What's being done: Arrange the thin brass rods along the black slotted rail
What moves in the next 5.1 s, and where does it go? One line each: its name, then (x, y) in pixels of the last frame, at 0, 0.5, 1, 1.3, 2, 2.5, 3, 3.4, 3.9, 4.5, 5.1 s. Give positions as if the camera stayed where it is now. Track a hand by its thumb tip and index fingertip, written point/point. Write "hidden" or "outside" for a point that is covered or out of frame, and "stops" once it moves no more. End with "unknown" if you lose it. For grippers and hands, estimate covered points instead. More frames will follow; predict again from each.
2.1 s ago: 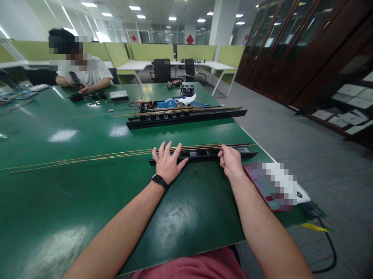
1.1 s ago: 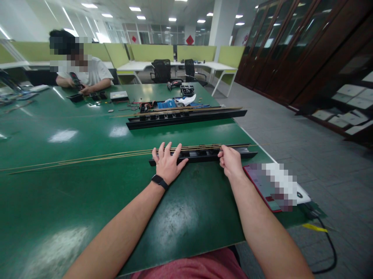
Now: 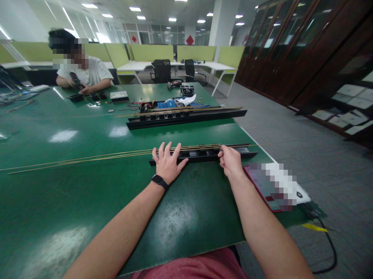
thin brass rod: (149, 151) (150, 151) (151, 152) (152, 152) (154, 151) (157, 150) (159, 151) (162, 151) (165, 150) (168, 149) (171, 150)

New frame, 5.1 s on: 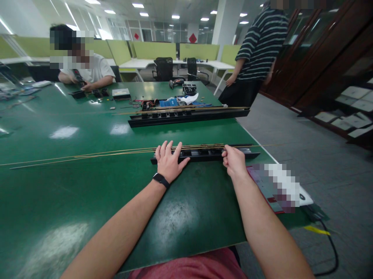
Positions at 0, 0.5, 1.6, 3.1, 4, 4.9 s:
thin brass rod: (174, 148) (175, 148) (183, 148) (184, 147) stops

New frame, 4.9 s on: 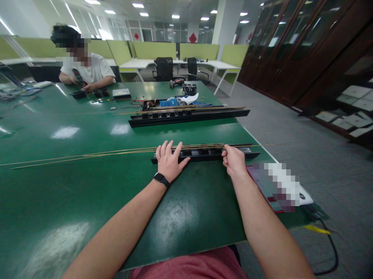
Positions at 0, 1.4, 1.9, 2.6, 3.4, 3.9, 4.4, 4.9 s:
thin brass rod: (186, 147) (188, 147) (189, 147) (190, 146) (192, 147) (193, 147) stops

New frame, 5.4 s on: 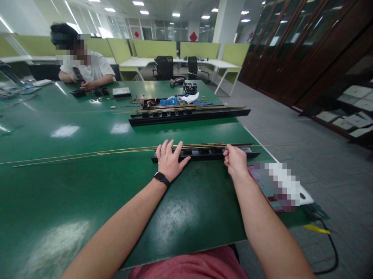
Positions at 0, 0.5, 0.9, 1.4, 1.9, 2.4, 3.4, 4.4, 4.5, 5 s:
thin brass rod: (197, 146) (198, 145) (199, 146) (200, 145) (200, 146) (201, 146) (203, 146) stops

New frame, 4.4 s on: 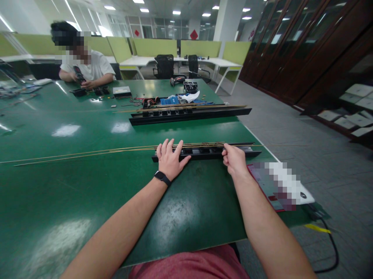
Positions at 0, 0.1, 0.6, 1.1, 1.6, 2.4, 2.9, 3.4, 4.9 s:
thin brass rod: (205, 145) (205, 145) (206, 145) (207, 145) (207, 144) (208, 144) (210, 144) stops

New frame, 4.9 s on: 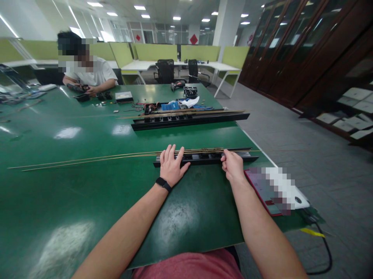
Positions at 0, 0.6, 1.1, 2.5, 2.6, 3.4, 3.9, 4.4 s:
thin brass rod: (210, 150) (211, 150) (211, 150) (213, 153) (214, 153) (216, 152) (219, 152) (222, 153)
right hand: (224, 148)/(226, 155) (223, 148)/(226, 156) (223, 149)/(225, 156) (223, 152)/(225, 158) (223, 152)/(225, 157) (226, 151)/(227, 156) (228, 152)/(228, 154) (234, 153)/(233, 154)

